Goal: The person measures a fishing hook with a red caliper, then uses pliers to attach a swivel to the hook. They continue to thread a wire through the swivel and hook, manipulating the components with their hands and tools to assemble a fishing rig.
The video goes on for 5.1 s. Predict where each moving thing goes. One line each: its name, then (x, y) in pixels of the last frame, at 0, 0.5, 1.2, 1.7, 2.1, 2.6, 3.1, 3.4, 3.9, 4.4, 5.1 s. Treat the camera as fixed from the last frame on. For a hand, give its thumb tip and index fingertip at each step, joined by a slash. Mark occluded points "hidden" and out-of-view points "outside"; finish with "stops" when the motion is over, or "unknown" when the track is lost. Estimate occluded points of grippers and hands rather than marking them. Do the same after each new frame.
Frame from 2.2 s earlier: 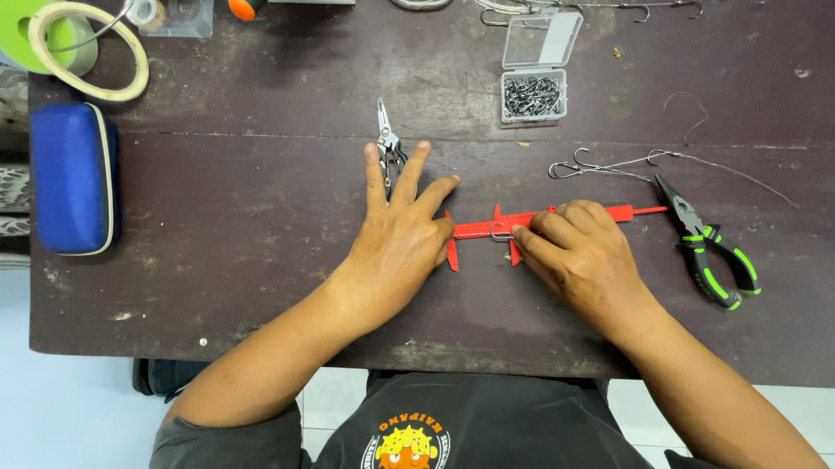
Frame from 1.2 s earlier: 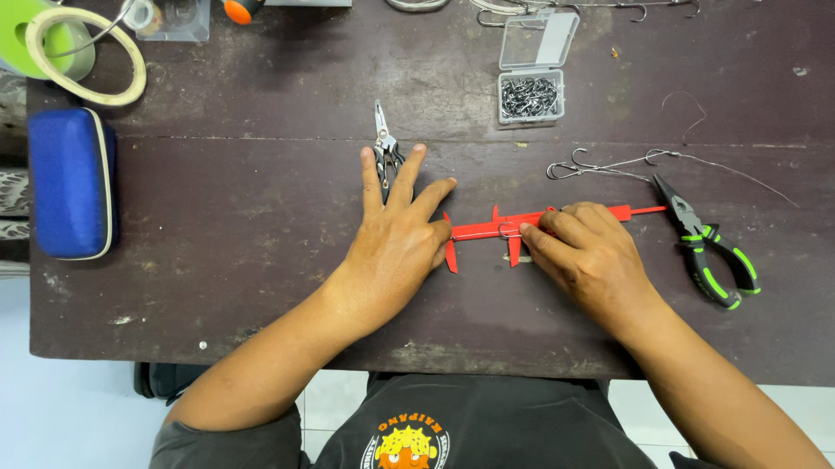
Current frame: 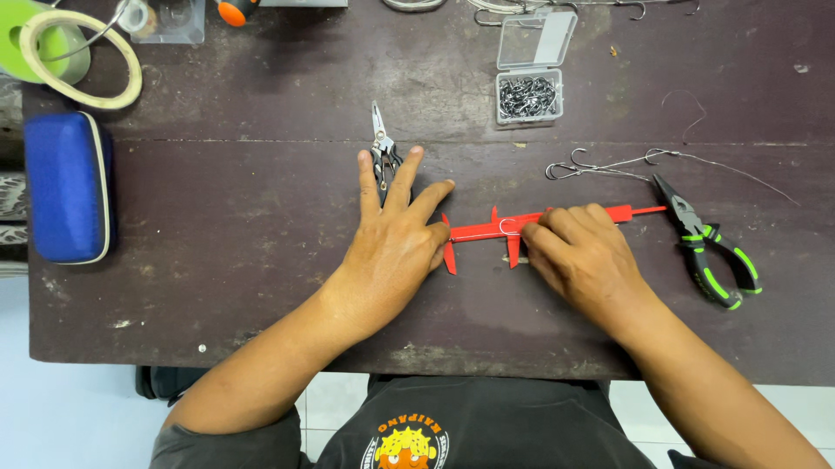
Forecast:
wire rig with fishing hooks: (500, 233) (503, 232) (494, 235) (494, 235) (494, 235) (495, 235) (495, 235) (496, 234) (499, 236) (505, 236) (519, 228)
left hand: (438, 250)/(441, 235) (439, 249)/(441, 235) (440, 248)/(441, 235) (440, 251)/(440, 235) (439, 251)/(440, 236) (438, 250)/(440, 236) (437, 251)/(438, 236) (445, 251)/(443, 239) (484, 238)/(484, 234) (491, 239)/(486, 241) (497, 239)/(493, 235)

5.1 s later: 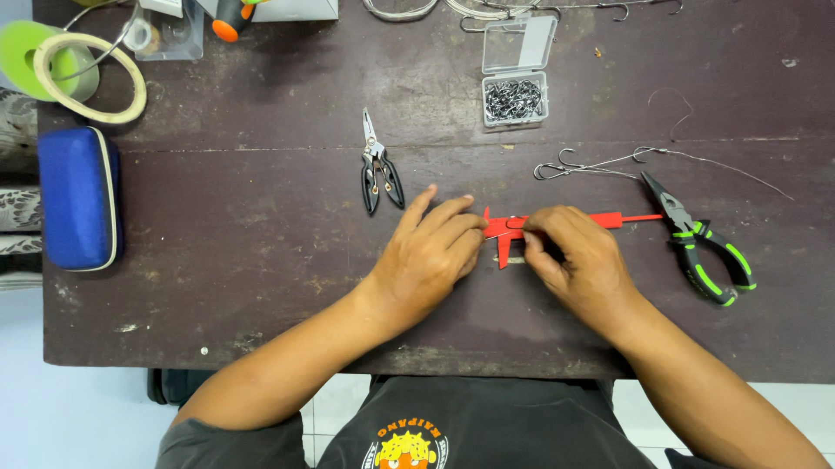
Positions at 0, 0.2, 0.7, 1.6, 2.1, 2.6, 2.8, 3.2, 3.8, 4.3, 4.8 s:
wire rig with fishing hooks: (506, 229) (510, 229) (520, 227) (510, 228) (505, 220) (511, 213) (521, 212) (501, 204) (525, 206) (518, 141) (533, 147)
left hand: (484, 240)/(480, 236) (485, 249)/(488, 241) (491, 246)/(497, 238) (509, 241)/(507, 234) (506, 235)/(499, 228) (501, 219)/(505, 210) (517, 233)/(525, 213) (435, 218)/(443, 204) (503, 182)/(535, 195) (516, 138)/(543, 131) (539, 156)/(556, 142)
right hand: (521, 235)/(520, 230) (526, 235)/(523, 225) (553, 244)/(541, 227) (513, 240)/(511, 225) (513, 249)/(509, 221) (522, 224)/(517, 211) (524, 215)/(524, 208) (543, 207)/(541, 207) (569, 194)/(558, 214) (653, 169)/(643, 121) (627, 149)/(611, 137)

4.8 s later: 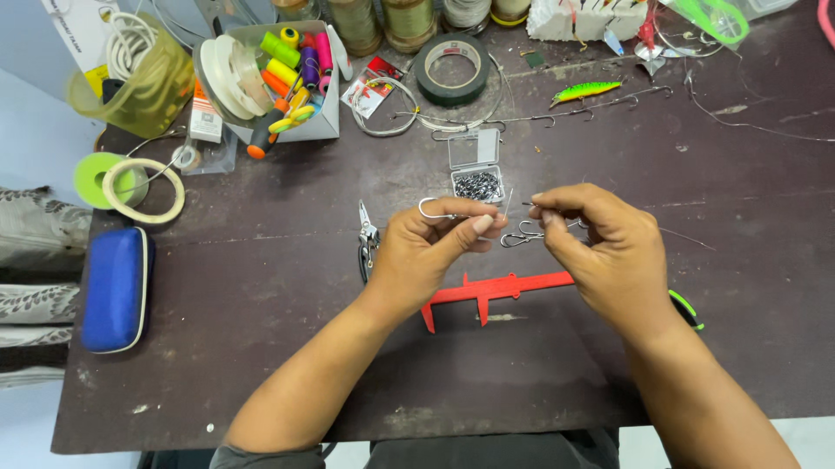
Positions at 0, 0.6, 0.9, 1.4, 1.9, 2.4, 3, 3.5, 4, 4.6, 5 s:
wire rig with fishing hooks: (480, 216) (497, 226) (495, 228) (496, 227) (501, 229) (497, 231) stops
left hand: (484, 222)/(496, 212) (489, 235)/(495, 223) (497, 242)/(489, 233) (499, 240)/(492, 230) (497, 242)/(502, 206) (478, 223)/(505, 226) (494, 235)/(500, 229) (498, 231)/(502, 228) (494, 229)/(500, 231) (495, 229)/(502, 236) (494, 225)/(500, 238)
right hand: (548, 213)/(534, 206) (525, 225)/(516, 232) (515, 229)/(512, 235) (515, 228)/(514, 230) (513, 232)/(514, 231) (516, 233)/(515, 231) (507, 238)/(511, 236) (498, 238)/(509, 228) (499, 239)/(501, 223) (501, 239)/(500, 231) (502, 242)/(504, 238)

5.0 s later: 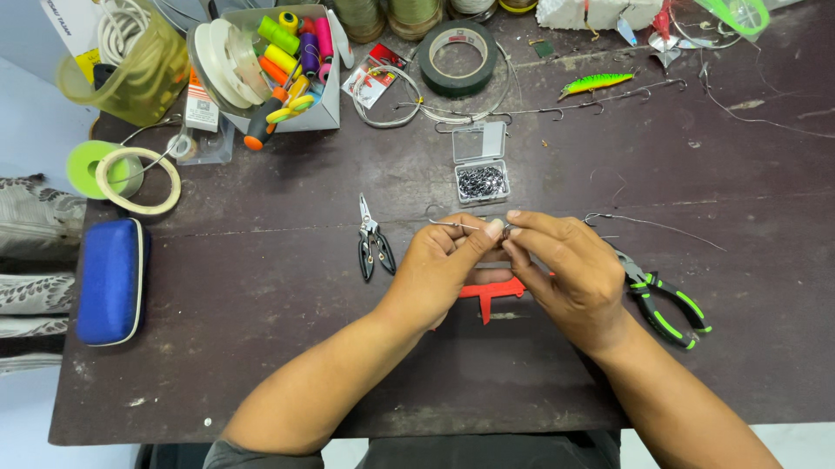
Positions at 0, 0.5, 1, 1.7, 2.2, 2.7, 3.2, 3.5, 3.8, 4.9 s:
right hand: (508, 242)/(511, 238) (507, 237)/(511, 227) (506, 238)/(511, 226) (510, 238)/(500, 230) (519, 235)/(506, 226) (519, 234)/(505, 224) (517, 238)/(504, 228) (515, 240)/(505, 233) (509, 235)/(516, 221) (515, 237)/(512, 235)

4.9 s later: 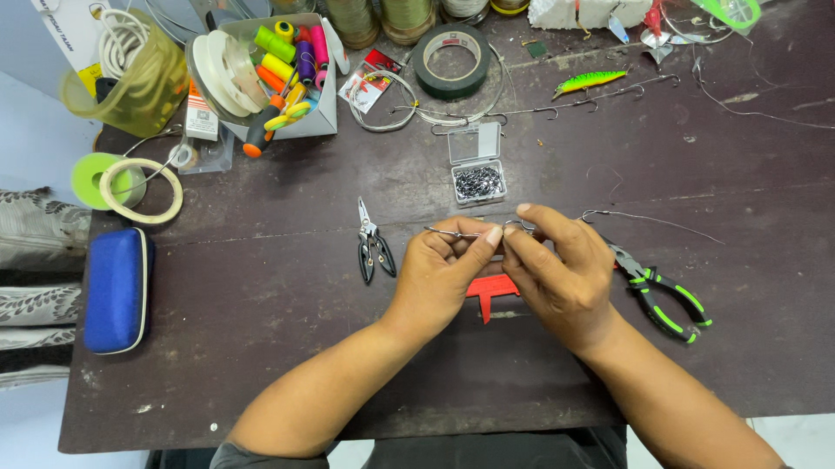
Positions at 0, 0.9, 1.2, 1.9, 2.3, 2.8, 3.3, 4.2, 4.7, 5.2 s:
wire rig with fishing hooks: (496, 231) (492, 227) (491, 227) (489, 225) (490, 227) (492, 229) (493, 228) (471, 224) (479, 232) (472, 221)
left hand: (497, 231)/(502, 233) (497, 227)/(500, 225) (495, 224)/(498, 223) (493, 221)/(497, 227) (492, 218)/(496, 220) (496, 222)/(497, 224) (499, 223)/(503, 224) (472, 219)/(477, 220) (488, 238)/(484, 220) (474, 228)/(478, 215)
right hand: (511, 236)/(507, 233) (502, 230)/(501, 221) (502, 228)/(501, 222) (500, 229)/(496, 224) (500, 228)/(499, 216) (500, 230)/(500, 225) (506, 223)/(503, 224) (509, 233)/(504, 223) (507, 235)/(489, 223) (513, 233)/(480, 220)

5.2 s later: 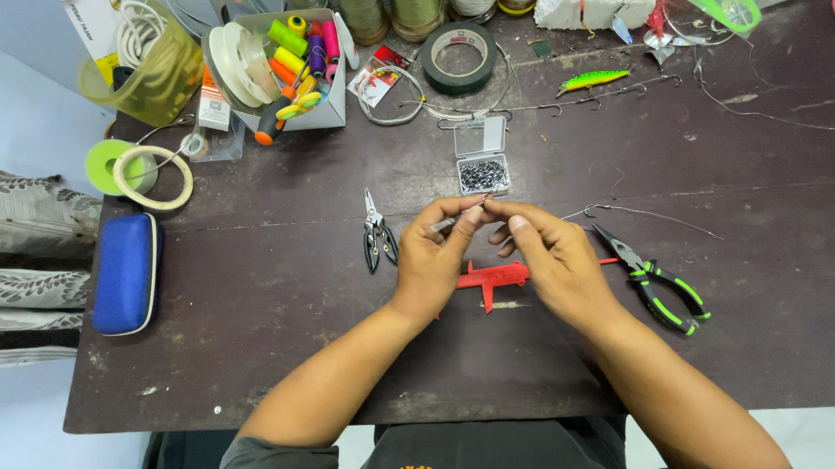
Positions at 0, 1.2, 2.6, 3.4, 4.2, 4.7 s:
wire rig with fishing hooks: (476, 208) (485, 218) (495, 228) (457, 194) (476, 207) (465, 207)
left hand: (478, 215)/(481, 203) (486, 215)/(486, 213) (478, 231)/(494, 231) (461, 197)/(468, 188) (467, 203)/(470, 194) (460, 202)/(464, 199)
right hand: (516, 219)/(483, 207) (497, 220)/(494, 218) (490, 238)/(480, 235) (451, 246)/(466, 215) (488, 220)/(479, 221) (464, 224)/(467, 199)

